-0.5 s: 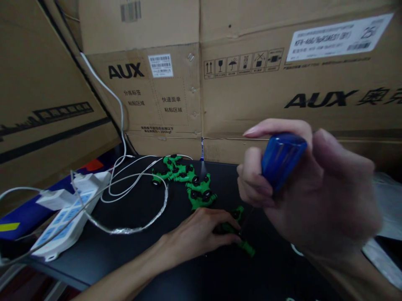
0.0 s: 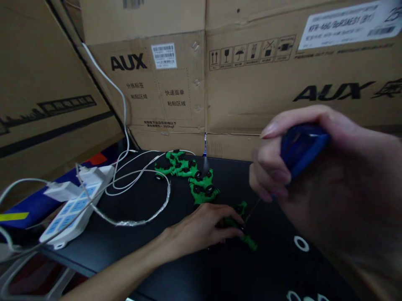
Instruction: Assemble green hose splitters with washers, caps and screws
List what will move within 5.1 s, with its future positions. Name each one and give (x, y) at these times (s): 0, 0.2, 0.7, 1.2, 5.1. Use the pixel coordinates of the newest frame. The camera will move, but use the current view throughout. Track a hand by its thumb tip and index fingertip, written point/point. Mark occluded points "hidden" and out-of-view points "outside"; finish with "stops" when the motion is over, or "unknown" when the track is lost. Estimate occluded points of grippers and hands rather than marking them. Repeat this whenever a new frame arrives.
blue-handled screwdriver: (291, 161) (287, 163) (281, 171) (277, 172) hidden
right hand: (300, 108)/(283, 139) (296, 126)/(308, 135) unknown

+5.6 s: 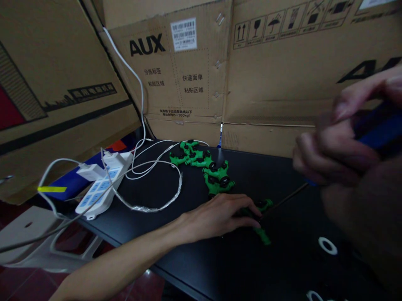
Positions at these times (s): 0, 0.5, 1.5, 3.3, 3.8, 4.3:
blue-handled screwdriver: hidden (353, 185) hidden (359, 155) (306, 175) outside

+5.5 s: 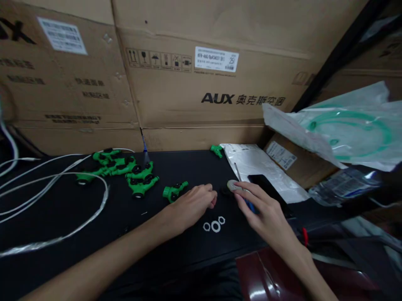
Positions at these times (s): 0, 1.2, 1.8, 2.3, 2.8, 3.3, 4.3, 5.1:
blue-handled screwdriver: (247, 199) (237, 192) stops
green Y-shaped hose splitter: (174, 192) (173, 191) (177, 187) (174, 188) (176, 183) (172, 180) (177, 181) (174, 179)
left hand: (209, 202)/(215, 205) (177, 181)/(177, 180) (176, 175)/(175, 175) (175, 177)/(175, 176) (176, 175)/(179, 170) (177, 175)/(180, 169) (176, 175)/(176, 178) (176, 175)/(175, 174)
right hand: (237, 198)/(231, 193) (182, 186)/(183, 185) (174, 179)/(172, 179) (173, 176)/(166, 183) (174, 173)/(171, 186) (173, 177)/(168, 177) (175, 177)/(175, 176) (176, 175)/(174, 174)

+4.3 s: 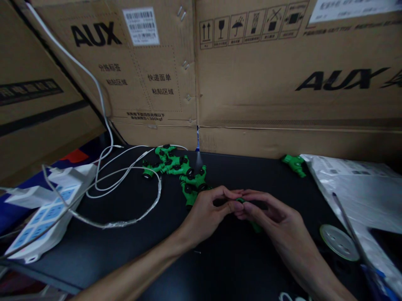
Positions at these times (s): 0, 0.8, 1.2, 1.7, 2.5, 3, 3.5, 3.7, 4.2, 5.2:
green Y-shaped hose splitter: (247, 212) (241, 206) (245, 212) (244, 209) (238, 207) (236, 209) (241, 207) (236, 195) (252, 198) (271, 195)
left hand: (248, 205)/(243, 204) (246, 204)/(240, 196) (245, 203)/(243, 197) (243, 201)/(246, 194) (242, 197)/(238, 204) (239, 198)/(238, 205) (238, 199)/(242, 191) (226, 186)/(231, 181) (232, 182)/(230, 178) outside/(306, 294)
right hand: (244, 205)/(241, 200) (245, 203)/(241, 199) (245, 205)/(240, 202) (246, 205)/(240, 203) (243, 206)/(236, 206) (240, 206)/(235, 210) (255, 195)/(242, 193) (270, 186)/(265, 179) (273, 210)/(254, 181) (276, 187)/(266, 185)

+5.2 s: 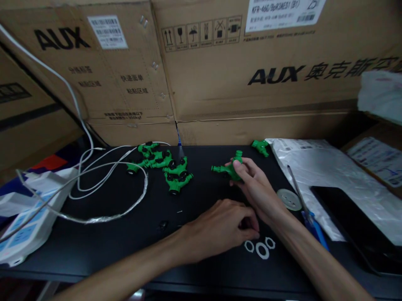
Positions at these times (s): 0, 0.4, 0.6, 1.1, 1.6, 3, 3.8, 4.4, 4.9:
green Y-shaped hose splitter: (232, 169) (210, 190) (207, 192) (208, 193) (209, 193) (208, 187) (208, 196) (208, 193) (205, 188)
white ring washer: hidden hidden hidden hidden hidden hidden (253, 209) (243, 202) (205, 191)
left hand: (261, 237)/(258, 235) (211, 176)/(211, 175) (212, 177)/(211, 178) (213, 178)/(213, 181) (214, 179)/(221, 174) (206, 172)/(210, 171) (219, 213)/(220, 188) (216, 204)/(219, 190) (214, 200)/(217, 184)
right hand: (233, 161)/(230, 163) (208, 187)/(205, 179) (207, 186)/(202, 182) (212, 179)/(203, 184) (214, 178)/(204, 181) (215, 177)/(209, 176) (223, 185)/(224, 188) (241, 199)/(246, 200) (207, 187)/(213, 186)

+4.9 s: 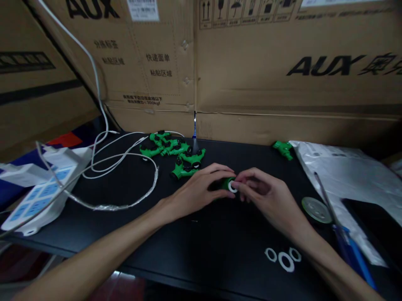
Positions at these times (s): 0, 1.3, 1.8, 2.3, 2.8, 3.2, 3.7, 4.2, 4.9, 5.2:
green Y-shaped hose splitter: (226, 184) (228, 184) (229, 187) (228, 181) (230, 176) (230, 175) (229, 181) (231, 185) (228, 179) (224, 177)
white ring washer: (232, 186) (233, 183) (235, 189) (238, 184) (242, 183) (242, 181) (241, 187) (241, 185) (236, 176) (233, 170)
left hand: (236, 198)/(241, 181) (235, 197)/(237, 179) (235, 199)/(237, 185) (238, 195)/(234, 166) (231, 177)/(227, 174) (227, 179)/(224, 172) (230, 191)/(227, 178) (235, 182)/(225, 185) (228, 174)/(226, 170) (226, 170)/(229, 165)
right hand: (233, 183)/(236, 183) (236, 185)/(237, 181) (234, 188)/(237, 182) (237, 186)/(238, 182) (239, 184)/(240, 178) (242, 184)/(237, 175) (237, 188)/(235, 181) (240, 185)/(232, 178) (251, 179)/(242, 170) (300, 209)/(292, 198)

